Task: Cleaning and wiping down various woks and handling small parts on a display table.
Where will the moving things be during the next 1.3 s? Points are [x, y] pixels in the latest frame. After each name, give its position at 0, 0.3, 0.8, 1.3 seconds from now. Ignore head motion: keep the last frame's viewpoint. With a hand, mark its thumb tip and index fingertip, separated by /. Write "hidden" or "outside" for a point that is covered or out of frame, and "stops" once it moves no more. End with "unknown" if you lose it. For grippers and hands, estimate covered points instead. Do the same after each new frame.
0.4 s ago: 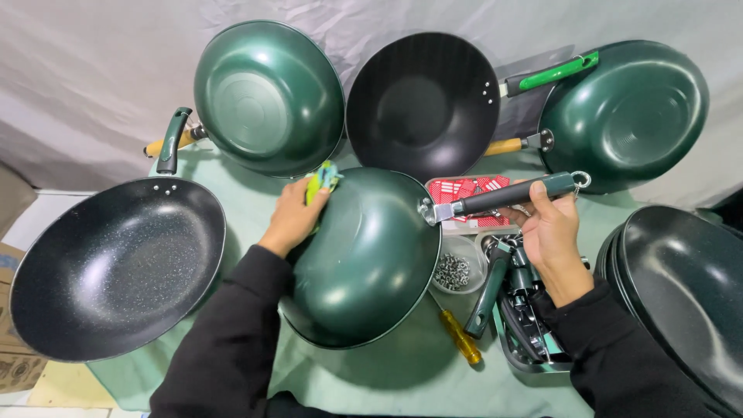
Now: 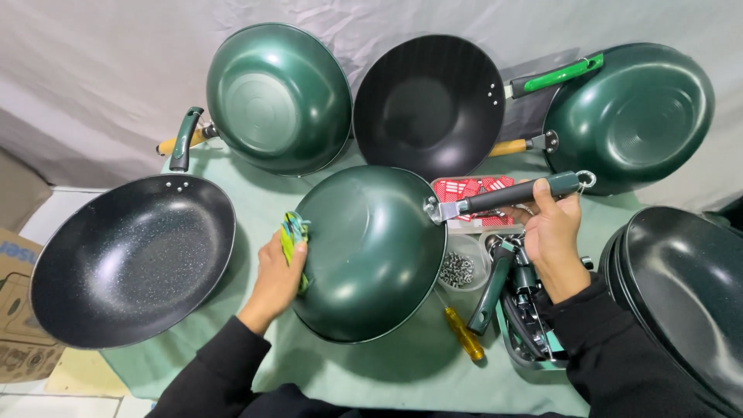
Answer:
green wok with black and green handle: [369, 253] [370, 254] [357, 249] [350, 232]
yellow-green striped cloth: [294, 236] [346, 272] [374, 281] [310, 257]
left hand: [304, 239]/[282, 229] [372, 316]/[333, 247] [378, 338]/[371, 260] [313, 312]/[290, 241]
right hand: [539, 180]/[551, 183] [556, 175]/[566, 177] [562, 163]/[591, 157] [556, 140]/[606, 139]

